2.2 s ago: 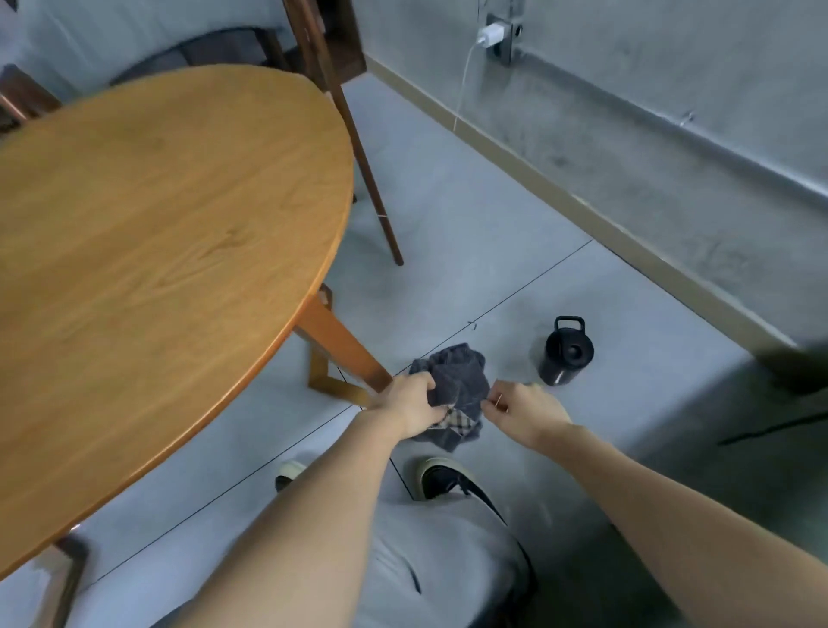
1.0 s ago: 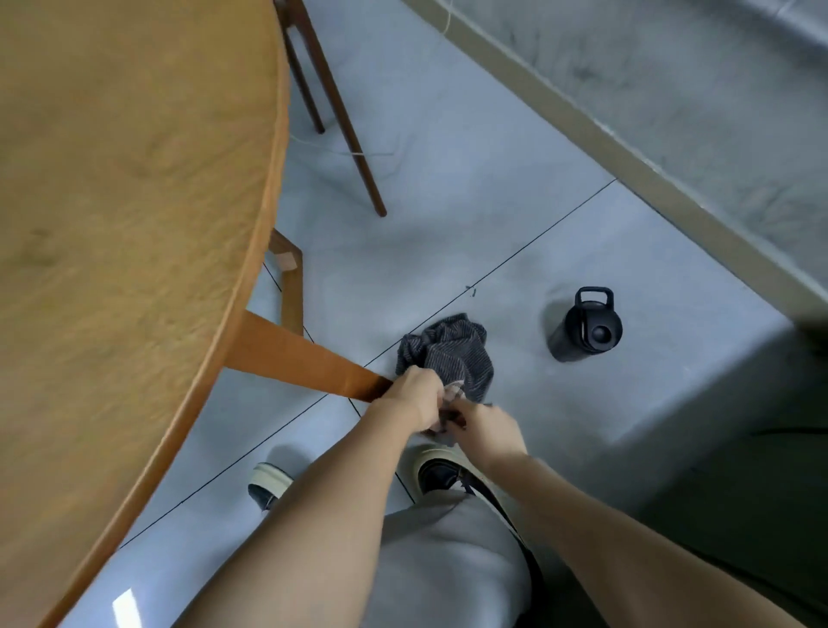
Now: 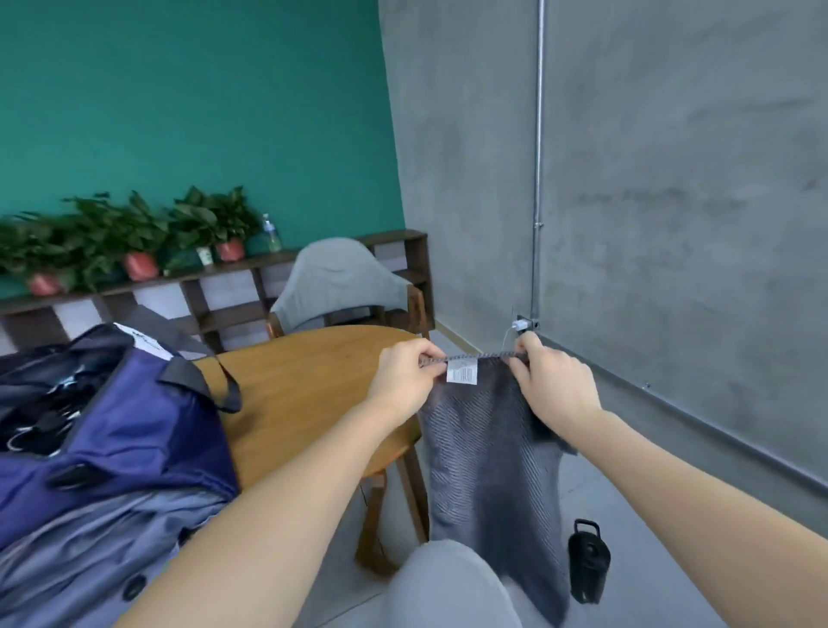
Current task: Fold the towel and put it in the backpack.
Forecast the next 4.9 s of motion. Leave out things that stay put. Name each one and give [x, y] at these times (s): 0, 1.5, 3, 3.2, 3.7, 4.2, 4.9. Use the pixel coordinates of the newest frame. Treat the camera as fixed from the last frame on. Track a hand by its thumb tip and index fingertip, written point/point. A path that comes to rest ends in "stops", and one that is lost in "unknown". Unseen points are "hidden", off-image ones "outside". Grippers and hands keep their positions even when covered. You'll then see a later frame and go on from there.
gray striped towel: [497, 477] [349, 430] [319, 450] [316, 448] [306, 442] [297, 434] [299, 428]
left hand: [442, 364]/[445, 363] [215, 272]/[226, 282] [214, 409]/[222, 393] [219, 389]/[221, 387] [270, 378]/[259, 367] [275, 386]/[264, 376] [279, 391]/[272, 381]
right hand: [511, 355]/[524, 357] [398, 250]/[403, 259] [278, 391]/[299, 370] [279, 385]/[303, 367] [281, 367]/[301, 350] [283, 378]/[301, 363] [287, 386]/[301, 377]

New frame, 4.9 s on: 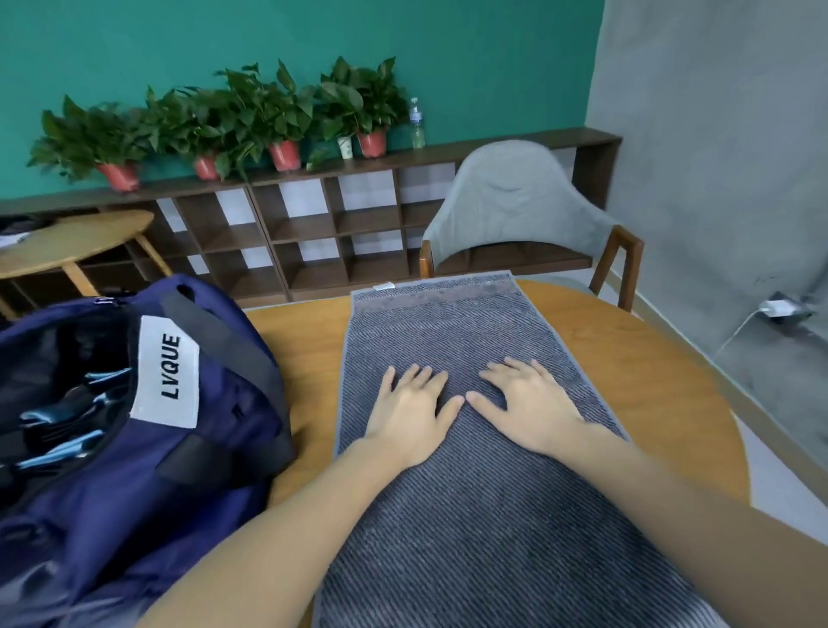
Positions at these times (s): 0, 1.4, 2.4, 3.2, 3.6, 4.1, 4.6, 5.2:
gray striped towel: [479, 453] [502, 570] outside [475, 422] [466, 435] [491, 469] [481, 447] [484, 446]
left hand: [457, 395]/[442, 368] outside outside [324, 269]/[326, 265] [354, 359]/[353, 356] [389, 398]/[370, 387] [380, 357]/[378, 356] [389, 371]/[381, 361]
right hand: [469, 392]/[480, 369] outside outside [591, 268]/[587, 264] [532, 341]/[535, 345] [550, 373]/[560, 371] [521, 349]/[528, 346] [524, 350]/[532, 348]

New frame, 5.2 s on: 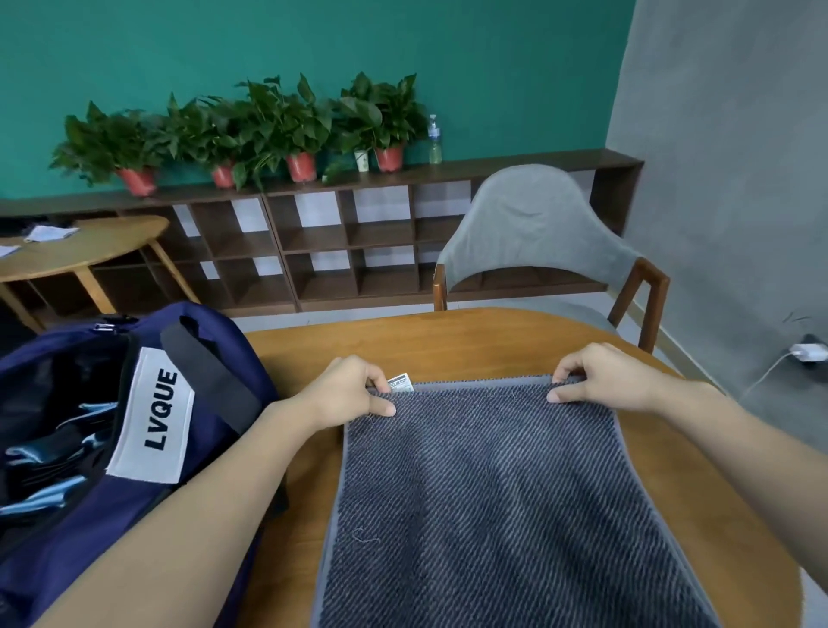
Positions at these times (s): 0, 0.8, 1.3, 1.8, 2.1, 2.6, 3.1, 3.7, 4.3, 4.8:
gray striped towel: [498, 505] [573, 539] [548, 588] [488, 457] [492, 505] [489, 508] [490, 523] [492, 501] [487, 517] [494, 568]
left hand: [398, 412]/[390, 401] [270, 312]/[229, 279] [264, 294]/[280, 247] [358, 357]/[367, 356] [345, 456]/[360, 446] [348, 549]/[358, 538] [319, 578]/[351, 556] [452, 523]/[409, 477] [464, 527]/[450, 476] outside
right hand: [545, 399]/[553, 397] outside [816, 282]/[808, 261] [595, 351]/[589, 348] [619, 452]/[606, 441] [623, 565]/[615, 535] [633, 619]/[633, 591] [563, 515]/[557, 463] [533, 586]/[522, 522] outside

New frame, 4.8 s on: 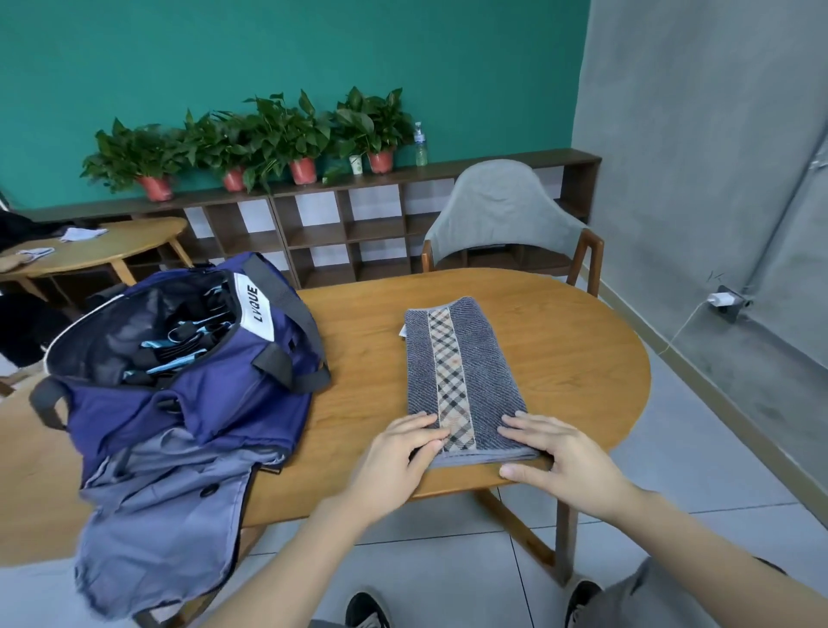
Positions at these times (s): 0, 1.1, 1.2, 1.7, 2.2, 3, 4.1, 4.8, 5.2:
gray striped towel: [459, 379] [471, 397] [468, 386] [467, 402] [471, 401] [473, 398] [477, 396] [460, 381] [459, 375]
left hand: [440, 440]/[448, 429] [423, 353]/[424, 353] [424, 336]/[422, 346] [424, 357]/[421, 367] [431, 363]/[426, 368] [434, 370]/[427, 382] [463, 384]/[461, 387] [455, 400]/[445, 384] [438, 396]/[439, 373]
right hand: [504, 472]/[498, 425] [506, 342]/[515, 362] [497, 323]/[508, 347] [489, 356]/[493, 367] [489, 351]/[493, 360] [492, 347]/[494, 356] [493, 343]/[508, 338] [478, 383]/[489, 373] [487, 379]/[494, 333]

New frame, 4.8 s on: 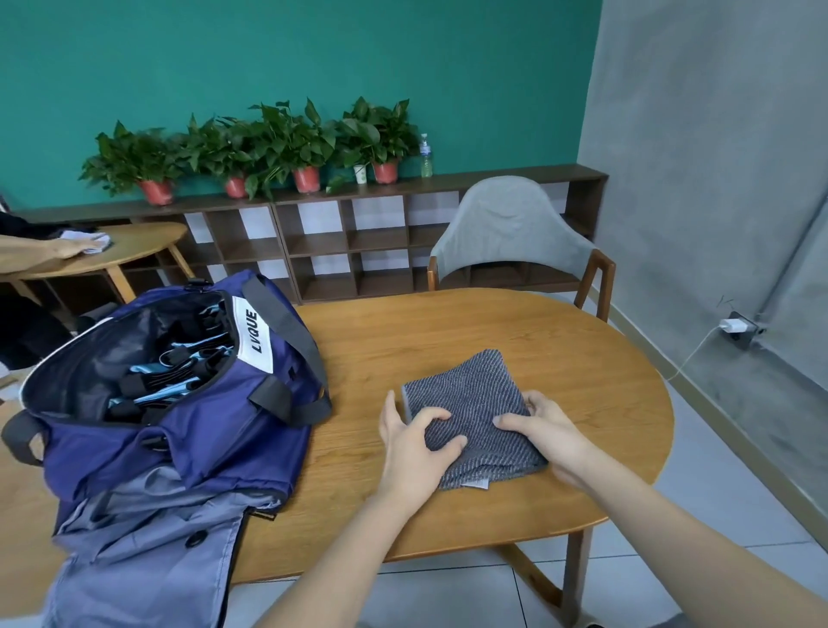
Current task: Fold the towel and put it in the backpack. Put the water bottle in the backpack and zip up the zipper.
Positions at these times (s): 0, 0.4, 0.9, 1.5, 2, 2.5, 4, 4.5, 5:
gray striped towel: [472, 421] [475, 418] [388, 383] [161, 332] [209, 352] [206, 345] [380, 318] stops
navy blue backpack: [175, 408] [175, 408] [175, 408] [175, 408] [175, 408] [196, 401] [375, 364] stops
left hand: [465, 439]/[455, 421] [449, 437]/[449, 410] [344, 400]/[343, 370] [103, 337]/[127, 317] [160, 369]/[184, 362] [153, 352]/[160, 338] [469, 361]/[468, 326] [763, 592]/[761, 550] outside/[757, 614]
right hand: [491, 421]/[502, 409] [503, 421]/[510, 370] [419, 386]/[410, 346] [154, 327]/[146, 295] [214, 359]/[228, 344] [213, 328]/[249, 277] [509, 356]/[505, 322] [778, 596]/[774, 568] outside

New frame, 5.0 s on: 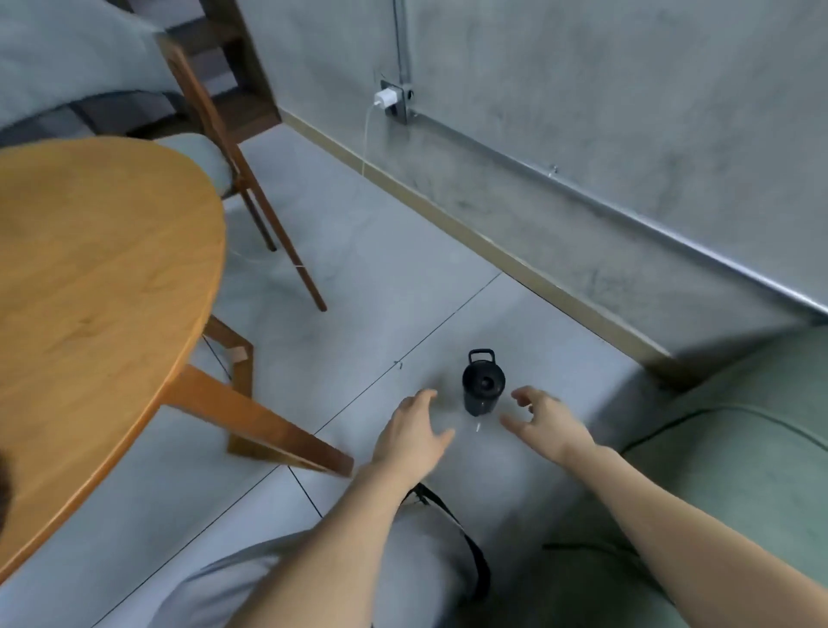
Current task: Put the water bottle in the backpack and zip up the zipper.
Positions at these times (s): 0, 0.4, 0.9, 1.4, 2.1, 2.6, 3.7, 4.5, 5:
black water bottle: [483, 385] [485, 388] [485, 392] [474, 354] outside outside outside outside outside
left hand: [452, 425]/[434, 390] [464, 393]/[448, 364] [453, 400]/[442, 372] [436, 377]/[424, 332] outside outside unknown
right hand: [500, 415]/[512, 397] [476, 401]/[491, 365] [472, 409]/[484, 373] [460, 390]/[472, 330] unknown

